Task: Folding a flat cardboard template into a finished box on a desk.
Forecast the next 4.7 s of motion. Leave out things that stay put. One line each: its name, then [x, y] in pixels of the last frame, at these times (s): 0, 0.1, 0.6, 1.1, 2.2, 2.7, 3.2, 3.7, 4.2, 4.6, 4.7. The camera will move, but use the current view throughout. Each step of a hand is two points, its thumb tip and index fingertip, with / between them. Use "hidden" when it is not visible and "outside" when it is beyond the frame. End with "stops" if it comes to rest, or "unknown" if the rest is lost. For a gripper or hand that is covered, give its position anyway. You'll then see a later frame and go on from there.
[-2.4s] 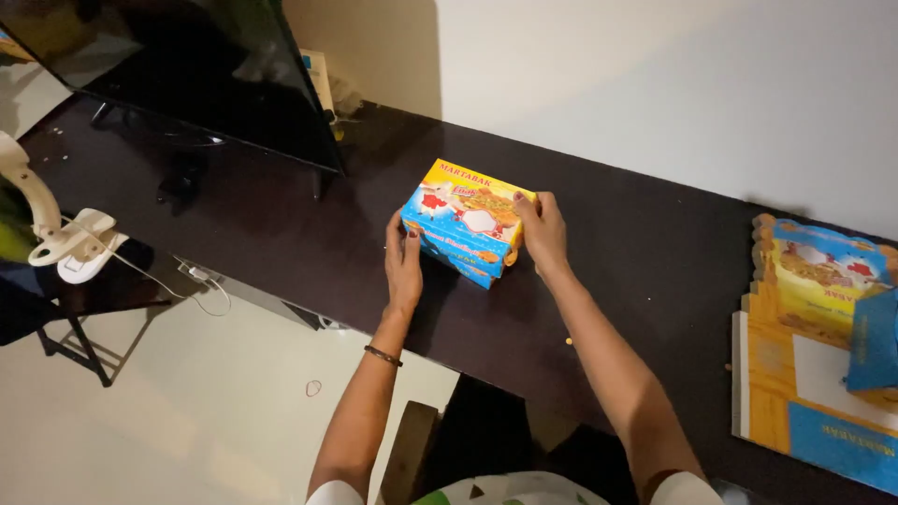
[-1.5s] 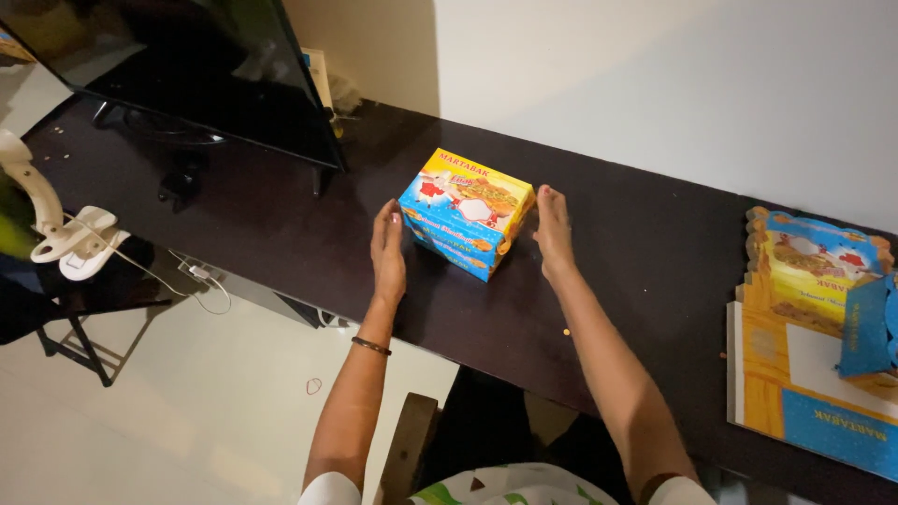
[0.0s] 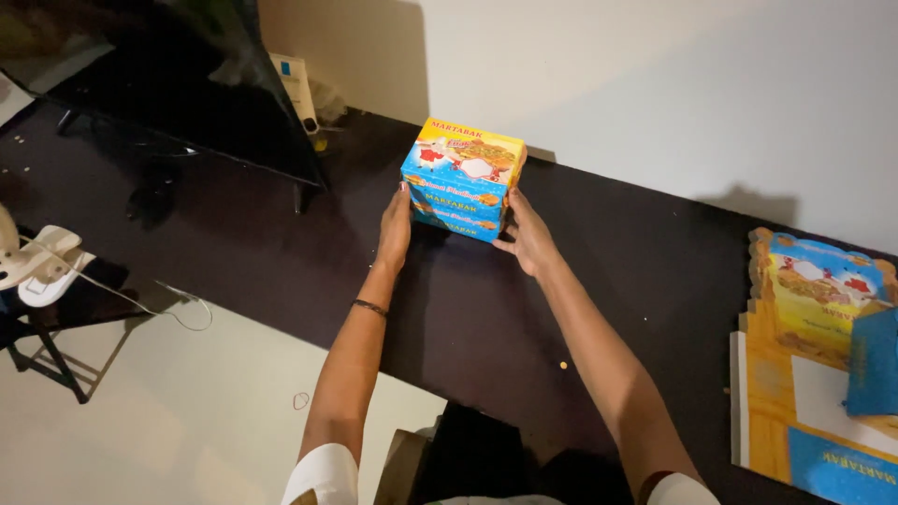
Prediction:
stack of blue and yellow martabak boxes: [462, 180] [462, 175] [461, 160] [458, 157] stops
single blue and yellow martabak box: [876, 368] [876, 368] [876, 368] [876, 368] [876, 368] [876, 368] outside outside outside outside outside
left hand: [407, 177]/[409, 179] [408, 171]/[410, 174] [418, 160]/[412, 166] [413, 153]/[409, 161] [432, 242]/[445, 232] [563, 320]/[577, 315] [583, 347]/[596, 349] [676, 394]/[682, 381] [780, 375]/[751, 323] stops
right hand: [511, 182]/[510, 183] [509, 177]/[510, 180] [509, 157]/[510, 172] [503, 151]/[503, 167] [557, 262]/[558, 234] [797, 367]/[821, 350] [880, 414]/outside [895, 413]/outside [888, 413]/outside stops

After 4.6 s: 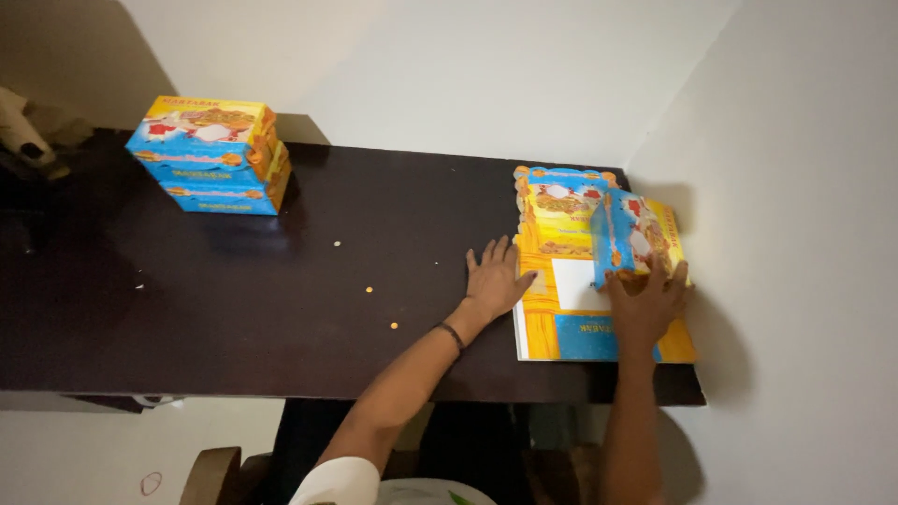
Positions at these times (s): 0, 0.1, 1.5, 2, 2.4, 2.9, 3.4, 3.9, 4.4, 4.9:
single blue and yellow martabak box: [637, 241] [638, 240] [653, 233] [649, 234] [641, 237] [635, 236] [637, 243] stops
flat cardboard box template: [577, 264] [577, 264] [587, 255] [525, 243] [429, 215] [315, 208] [359, 244] [456, 270] [426, 287] [404, 292]
left hand: [533, 274]/[514, 247] [534, 274]/[515, 246] [555, 254]/[548, 230] [469, 212]/[469, 199] [374, 204]/[378, 184] [251, 189]/[264, 174] [337, 219]/[349, 185] [478, 303]/[487, 284] [357, 336]/[356, 312] [333, 412]/[338, 350]
right hand: [611, 279]/[658, 252] [612, 280]/[657, 253] [634, 276]/[676, 254] [631, 274]/[674, 255] [617, 275]/[658, 254] [635, 265]/[686, 255] [468, 284]/[477, 242] [541, 266]/[524, 255] [487, 313]/[495, 284] [474, 331]/[486, 290]

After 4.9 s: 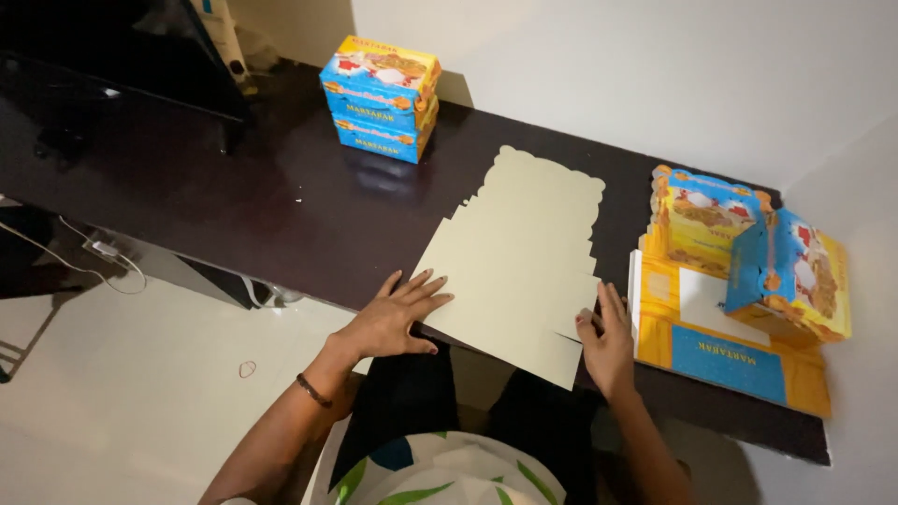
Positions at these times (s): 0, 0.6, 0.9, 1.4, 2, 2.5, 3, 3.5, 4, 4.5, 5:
flat cardboard box template: [516, 262] [513, 262] [515, 258] [514, 253] [502, 241] [504, 229] [507, 220] [522, 226] stops
left hand: [436, 353]/[449, 300] [432, 344]/[446, 309] [424, 337]/[447, 315] [422, 336]/[444, 309] [411, 311]/[405, 251] [396, 276]/[413, 243] [444, 265]/[428, 242] [462, 295]/[461, 238] [473, 301]/[484, 248] [486, 306]/[490, 263] [470, 300]/[478, 241]
right hand: [583, 317]/[603, 281] [539, 390]/[540, 330] [543, 382]/[543, 331] [563, 372]/[567, 318] [588, 339]/[608, 298] [612, 308]/[601, 280] [600, 293]/[597, 268] [558, 293]/[586, 257] [528, 300]/[567, 254] [519, 302]/[543, 258] [537, 300]/[583, 253]

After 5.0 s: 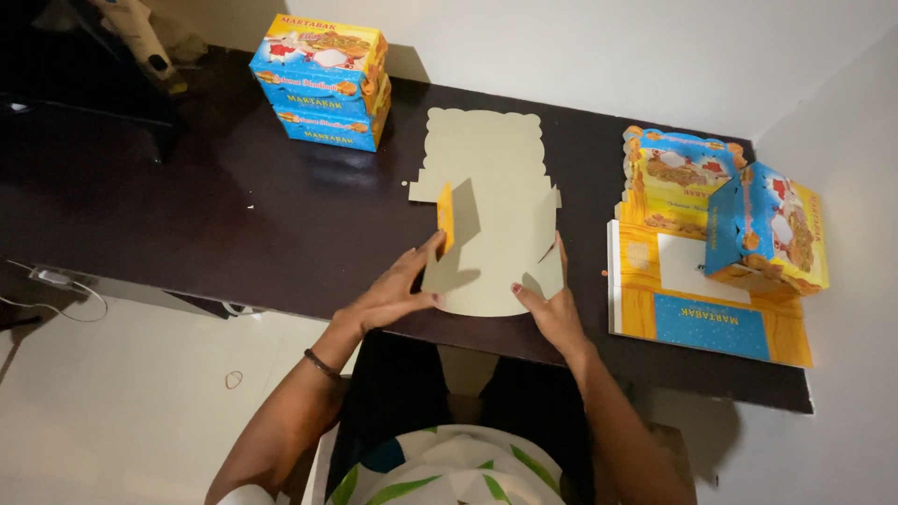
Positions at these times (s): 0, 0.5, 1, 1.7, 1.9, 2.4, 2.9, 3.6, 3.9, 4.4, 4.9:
flat cardboard box template: [490, 213] [485, 216] [488, 211] [482, 210] [483, 209] [482, 208] [476, 204] stops
left hand: [445, 299]/[446, 235] [395, 203]/[422, 200] [437, 216]/[430, 194] [411, 283]/[424, 252] [415, 308]/[426, 259] [410, 278]/[423, 258] [420, 247]/[415, 249] [415, 236]/[405, 244] [419, 241]/[406, 238] [469, 272]/[476, 236] [479, 276]/[475, 232]
right hand: [514, 290]/[557, 235] [617, 263]/[554, 251] [588, 232]/[567, 215] [518, 316]/[520, 270] [523, 310]/[519, 271] [537, 279]/[531, 273] [535, 236]/[537, 243] [520, 223]/[539, 227] [519, 225]/[540, 220] [523, 226]/[538, 209] [536, 219]/[544, 218]

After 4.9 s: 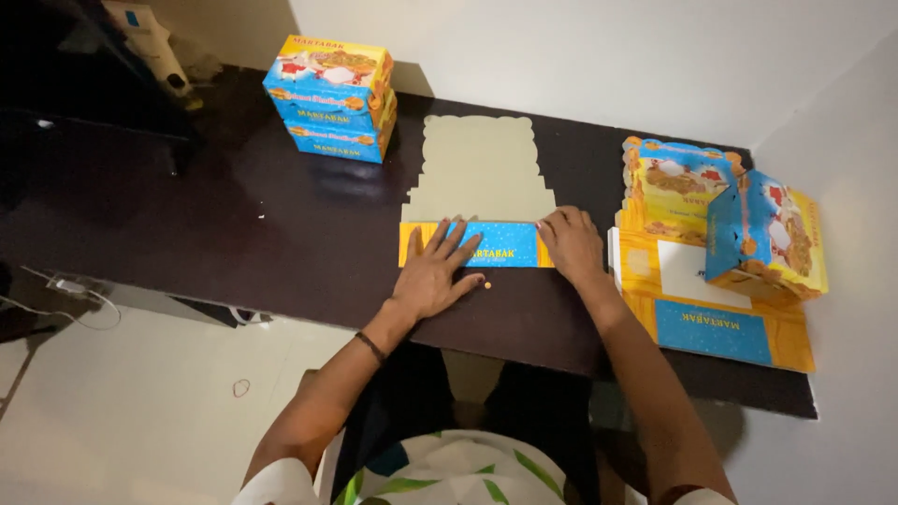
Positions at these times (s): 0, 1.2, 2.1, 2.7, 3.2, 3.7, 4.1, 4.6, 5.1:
flat cardboard box template: [480, 208] [495, 224] [499, 224] [496, 222] [493, 217] [491, 217] [489, 216] [488, 229] [486, 245]
left hand: [483, 279]/[479, 237] [389, 229]/[399, 216] [463, 256]/[459, 229] [457, 254]/[464, 246] [460, 262]/[460, 241] [487, 268]/[457, 248] [506, 280]/[469, 236] [500, 290]/[478, 247] [458, 265]/[448, 246]
right hand: [539, 225]/[547, 224] [593, 250]/[590, 240] [583, 234]/[553, 228] [574, 229]/[520, 239] [518, 258]/[506, 247] [486, 300]/[509, 257] [486, 307]/[503, 251] [484, 323]/[499, 267] [509, 297]/[526, 255]

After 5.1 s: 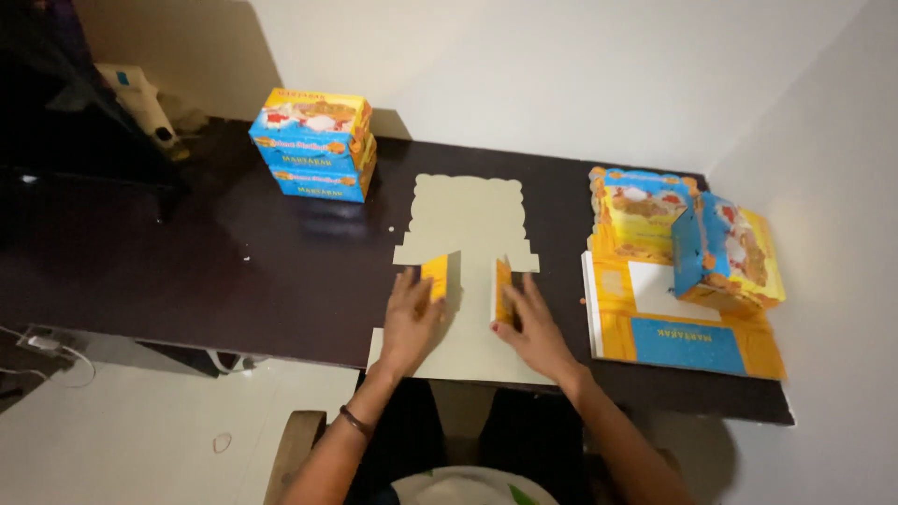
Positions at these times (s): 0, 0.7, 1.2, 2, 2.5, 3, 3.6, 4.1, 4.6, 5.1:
flat cardboard box template: [466, 276] [459, 252] [464, 277] [473, 285] [472, 293] stops
left hand: [440, 297]/[430, 280] [406, 246]/[392, 237] [392, 239]/[385, 239] [413, 245]/[409, 235] [419, 259]/[413, 239] [419, 258]/[418, 242] [454, 276]/[436, 247] [463, 280]/[441, 256] stops
right hand: [492, 326]/[505, 285] [494, 286]/[523, 254] [498, 328]/[508, 295] [545, 261]/[550, 251] [541, 257]/[535, 249] [520, 274]/[525, 251] [497, 280]/[505, 253] [481, 297]/[489, 265] stops

